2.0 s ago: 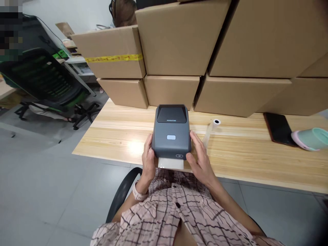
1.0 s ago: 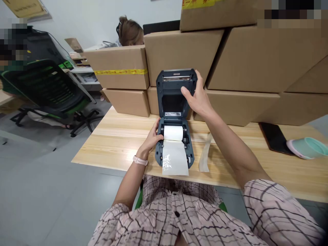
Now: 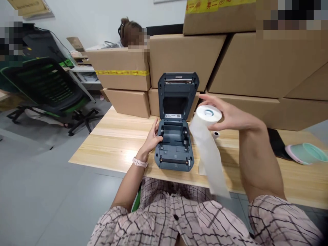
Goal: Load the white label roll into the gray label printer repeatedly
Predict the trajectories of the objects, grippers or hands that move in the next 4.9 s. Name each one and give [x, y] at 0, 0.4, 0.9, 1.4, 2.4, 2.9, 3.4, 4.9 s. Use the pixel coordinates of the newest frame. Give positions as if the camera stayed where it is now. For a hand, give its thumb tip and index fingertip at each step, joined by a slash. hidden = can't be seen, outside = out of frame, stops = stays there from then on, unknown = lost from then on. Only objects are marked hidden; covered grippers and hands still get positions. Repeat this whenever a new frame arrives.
gray label printer: [175, 123] [174, 123] [175, 122] [175, 122] [175, 121] [175, 121] [176, 123] [176, 142]
large white label roll: [208, 118] [200, 124] stops
small white paper roll with black core: [216, 135] [216, 135] [215, 137] [173, 137] stops
left hand: [163, 140]/[158, 117] [162, 140]/[158, 117] [163, 140]/[159, 117] [163, 140]/[159, 117] [166, 139]/[162, 118] [168, 138]/[162, 118] [157, 134]/[150, 121] [171, 174]/[166, 190]
right hand: [204, 128]/[196, 97] [197, 127]/[196, 108] [214, 142]/[209, 134] [169, 142]/[165, 136] [182, 167]/[165, 161] [178, 195]/[167, 175] [207, 76]/[191, 70] [186, 161]/[176, 149]

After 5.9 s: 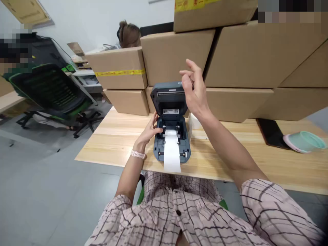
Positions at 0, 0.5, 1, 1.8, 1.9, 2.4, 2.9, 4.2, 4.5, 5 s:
gray label printer: [171, 123] [173, 119] [172, 118] [172, 118] [172, 118] [173, 119] [173, 117] stops
large white label roll: [195, 122] [195, 122] [195, 122] [195, 122] [195, 122] [202, 118] [172, 127] [171, 130] stops
small white paper roll with black core: [171, 134] [171, 134] [171, 134] [215, 131] [215, 131] hidden hidden hidden hidden hidden
left hand: [163, 130]/[158, 110] [167, 134]/[158, 114] [159, 135]/[156, 113] stops
right hand: [185, 78]/[185, 58] [174, 112]/[168, 112] [171, 137]/[164, 134] [215, 133]/[210, 122] [214, 127]/[209, 113] [201, 115]/[194, 112] [167, 136]/[165, 124] [163, 167]/[165, 153] [163, 169]/[161, 150] [161, 176]/[160, 149]

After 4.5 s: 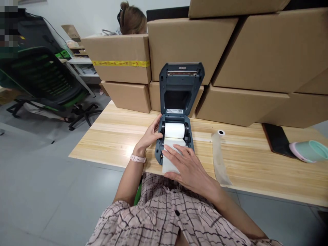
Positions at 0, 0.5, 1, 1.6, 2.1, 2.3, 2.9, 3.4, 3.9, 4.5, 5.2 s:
gray label printer: [176, 116] [176, 116] [177, 116] [177, 118] [180, 136] [177, 139] [176, 138] [175, 139] [175, 138] [175, 138] [179, 131]
left hand: [165, 136]/[163, 114] [164, 136]/[163, 115] [164, 136]/[164, 115] [170, 152]/[161, 127] [159, 155]/[149, 132] [156, 145]/[149, 126] [166, 145]/[156, 128] [165, 165]/[161, 175] [160, 163]/[157, 171] [161, 159]/[153, 143] [150, 145]/[154, 127]
right hand: [165, 174]/[163, 153] [162, 181]/[163, 152] [165, 179]/[163, 152] [191, 145]/[185, 120] [212, 121]/[190, 106] [192, 162]/[179, 150] [187, 150]/[195, 130] [187, 150]/[195, 131] [175, 155]/[174, 146] [174, 158]/[174, 146] [199, 154]/[202, 125]

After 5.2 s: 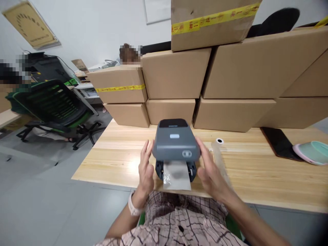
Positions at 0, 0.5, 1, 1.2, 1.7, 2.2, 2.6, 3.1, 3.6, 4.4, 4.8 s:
gray label printer: [175, 145] [173, 132] [175, 133] [175, 132] [175, 133] [175, 133] [174, 131] [174, 130] [174, 129] [174, 131] [173, 151]
large white label roll: [173, 144] [173, 144] [172, 142] [173, 142] [205, 128] [200, 132] stops
small white paper roll with black core: hidden [215, 142] [215, 142] [215, 142] [215, 142] [215, 142] [196, 142] [172, 149] [172, 150] [174, 150] hidden
left hand: [149, 160]/[152, 143] [166, 146]/[158, 128] [162, 148]/[160, 132] [161, 148]/[161, 135] [161, 149]/[162, 135] [161, 149]/[162, 135] [161, 149]/[162, 135] [162, 148]/[163, 135] [166, 148]/[163, 134] [163, 145]/[154, 133] [160, 157]/[154, 140]
right hand: [196, 166]/[196, 137] [176, 93]/[188, 75] [170, 149]/[160, 131] [172, 150]/[159, 130] [204, 135]/[196, 112] [215, 139]/[210, 123] [194, 149]/[185, 141] [172, 162]/[165, 152] [176, 185]/[170, 174] [194, 81]/[183, 78] [195, 166]/[181, 158]

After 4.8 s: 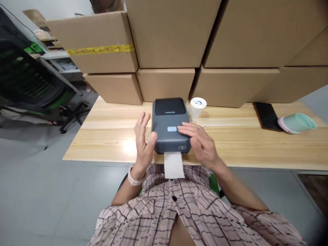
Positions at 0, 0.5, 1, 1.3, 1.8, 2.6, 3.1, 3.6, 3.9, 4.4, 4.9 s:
gray label printer: [171, 125] [171, 127] [170, 126] [169, 125] [172, 121] [170, 106] stops
large white label roll: [197, 107] [197, 107] [197, 107] [197, 107] [197, 107] [197, 107] [197, 107] [197, 107] [197, 107] [203, 104] [170, 121]
small white paper roll with black core: hidden hidden hidden hidden hidden [169, 125] [169, 125] [217, 121] stops
left hand: [156, 132]/[148, 114] [165, 135]/[152, 120] [173, 163]/[167, 173] [155, 153]/[155, 163] [151, 137]/[149, 119] [163, 125]/[155, 106] [158, 127]/[153, 104] stops
right hand: [193, 138]/[179, 131] [184, 140]/[173, 138] [181, 145]/[171, 134] [172, 139]/[169, 136] [187, 146]/[194, 112] [170, 121]/[166, 123] [171, 128]/[160, 122] [216, 127]/[212, 121] [217, 117]/[212, 100] [201, 105]/[190, 101] [168, 131]/[163, 118]

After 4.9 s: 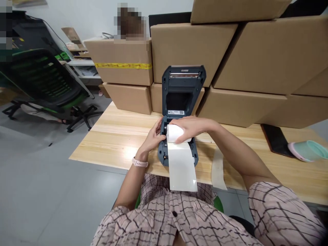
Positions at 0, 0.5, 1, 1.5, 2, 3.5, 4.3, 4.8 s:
gray label printer: [180, 118] [180, 118] [179, 117] [179, 118] [180, 117] [179, 138] [179, 138] [181, 136]
left hand: [168, 137]/[164, 116] [166, 138]/[164, 116] [166, 137]/[166, 117] [167, 136]/[166, 119] [174, 149]/[157, 129] [167, 165]/[167, 182] [167, 160]/[157, 141] [160, 156]/[159, 138]
right hand: [175, 143]/[171, 130] [172, 141]/[170, 129] [174, 173]/[168, 153] [171, 181]/[168, 157] [210, 114]/[209, 91] [193, 160]/[182, 153] [184, 159]/[183, 144] [201, 167]/[197, 139]

